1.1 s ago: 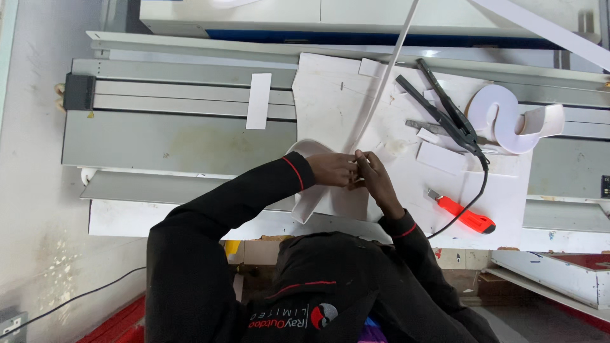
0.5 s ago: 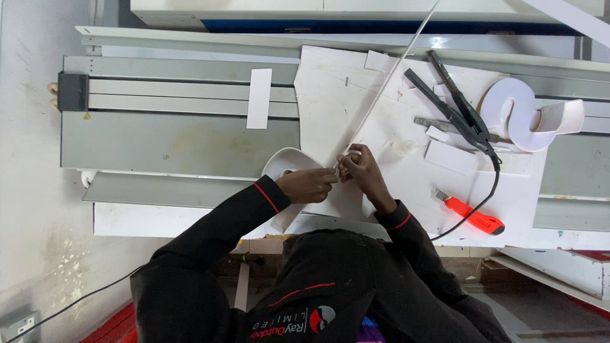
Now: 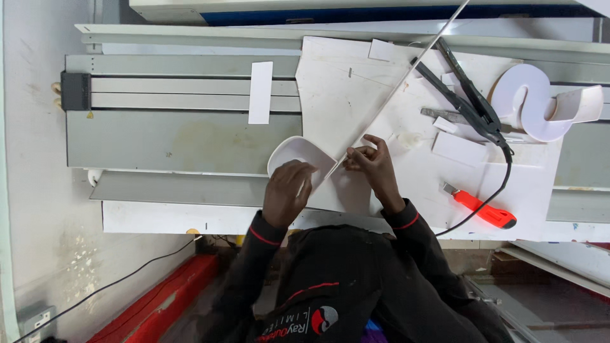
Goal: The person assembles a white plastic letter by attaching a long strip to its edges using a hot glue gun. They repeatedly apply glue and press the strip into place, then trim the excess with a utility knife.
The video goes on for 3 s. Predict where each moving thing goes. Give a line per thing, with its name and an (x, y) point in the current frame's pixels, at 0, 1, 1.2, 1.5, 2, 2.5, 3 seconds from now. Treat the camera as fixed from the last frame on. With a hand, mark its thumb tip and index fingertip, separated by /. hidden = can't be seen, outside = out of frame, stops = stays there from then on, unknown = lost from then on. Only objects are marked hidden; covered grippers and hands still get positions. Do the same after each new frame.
white plastic letter with long edge strip: (303, 166) (304, 168) (299, 167) (298, 167) (298, 166) (284, 162) (274, 169)
orange utility knife: (481, 208) (474, 203) (455, 189) (377, 194) (350, 192) (351, 176) (367, 163)
left hand: (310, 176)/(316, 169) (320, 186)/(312, 184) (317, 187)/(311, 187) (316, 188)/(313, 190) (314, 186)/(313, 187) (293, 182)/(296, 183) (285, 193)/(287, 193)
right hand: (349, 149)/(365, 138) (461, 212)/(471, 194) (443, 191)/(451, 180) (368, 194)/(371, 193) (340, 191)/(347, 189) (341, 162)/(347, 168) (353, 140)/(362, 140)

